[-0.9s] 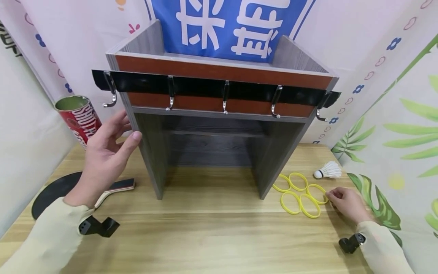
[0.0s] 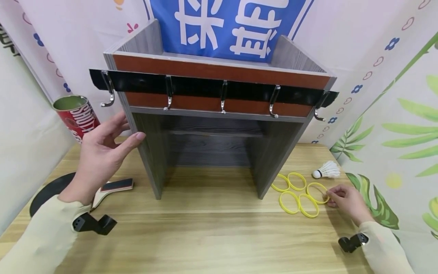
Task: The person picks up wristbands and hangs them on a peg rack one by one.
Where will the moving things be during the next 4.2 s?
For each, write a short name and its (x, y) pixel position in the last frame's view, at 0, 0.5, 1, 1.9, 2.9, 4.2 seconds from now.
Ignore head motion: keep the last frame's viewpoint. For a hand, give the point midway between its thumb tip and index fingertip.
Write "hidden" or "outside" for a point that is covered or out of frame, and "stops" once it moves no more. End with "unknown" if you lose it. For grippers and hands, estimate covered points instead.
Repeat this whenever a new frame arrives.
yellow wristband: (318, 193) (321, 193) (334, 174) (269, 188) (141, 162) (116, 121)
right hand: (321, 193) (323, 193) (342, 176) (281, 182) (157, 159) (136, 135)

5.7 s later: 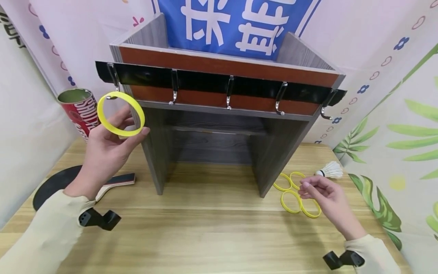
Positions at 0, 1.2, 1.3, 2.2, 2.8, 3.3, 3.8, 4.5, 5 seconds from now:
yellow wristband: (311, 206) (311, 204) (311, 204) (316, 195) (277, 195) (236, 174) (196, 151) (168, 116) (175, 121)
right hand: (295, 185) (314, 203) (314, 202) (319, 193) (282, 188) (245, 167) (208, 143) (183, 120) (185, 128)

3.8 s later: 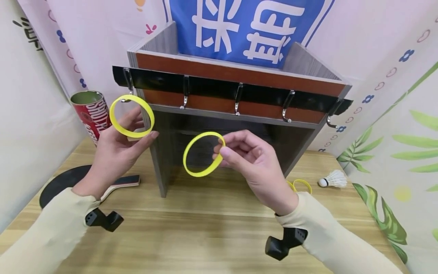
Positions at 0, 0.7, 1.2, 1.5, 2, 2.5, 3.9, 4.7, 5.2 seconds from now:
yellow wristband: (204, 154) (178, 119) (184, 124) (181, 125) (184, 123) stops
right hand: (215, 147) (192, 124) (193, 131) (189, 138) (196, 154) (243, 172) (304, 188) (306, 188) (307, 186)

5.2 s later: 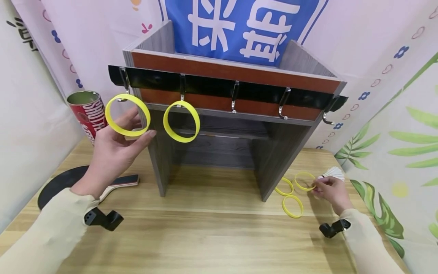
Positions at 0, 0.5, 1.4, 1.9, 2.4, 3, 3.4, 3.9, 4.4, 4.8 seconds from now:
yellow wristband: (305, 181) (322, 170) (305, 172) (256, 161) (231, 143) (225, 126) (226, 126) (224, 127) (230, 126) (230, 126)
right hand: (305, 183) (325, 171) (317, 166) (271, 154) (248, 137) (240, 124) (238, 131) (234, 140) (242, 147) (270, 158)

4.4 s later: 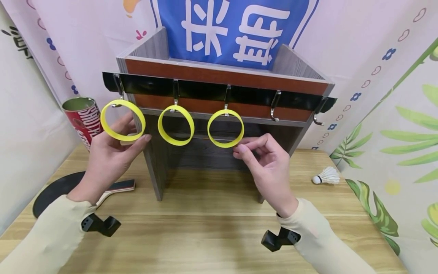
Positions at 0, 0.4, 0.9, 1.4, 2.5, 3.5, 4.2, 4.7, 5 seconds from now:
yellow wristband: (289, 207) (289, 207) (289, 207) (289, 207) (290, 208) (300, 188) (311, 169) (277, 154) (268, 140)
right hand: (237, 149) (264, 159) (298, 159) (289, 194) (291, 203) (305, 185) (322, 164) (294, 148) (285, 137)

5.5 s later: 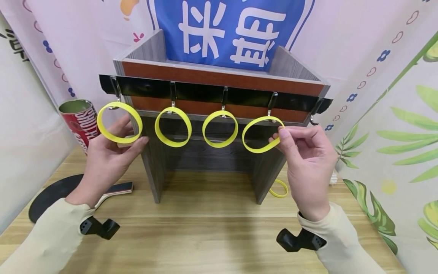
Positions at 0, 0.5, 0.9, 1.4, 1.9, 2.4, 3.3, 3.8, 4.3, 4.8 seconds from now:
yellow wristband: (279, 188) (279, 188) (279, 188) (279, 188) (279, 188) (278, 188) (282, 186) (286, 180) (302, 160) (334, 141)
right hand: (276, 133) (270, 139) (268, 145) (293, 154) (285, 169) (279, 186) (283, 185) (285, 178) (304, 159) (335, 141)

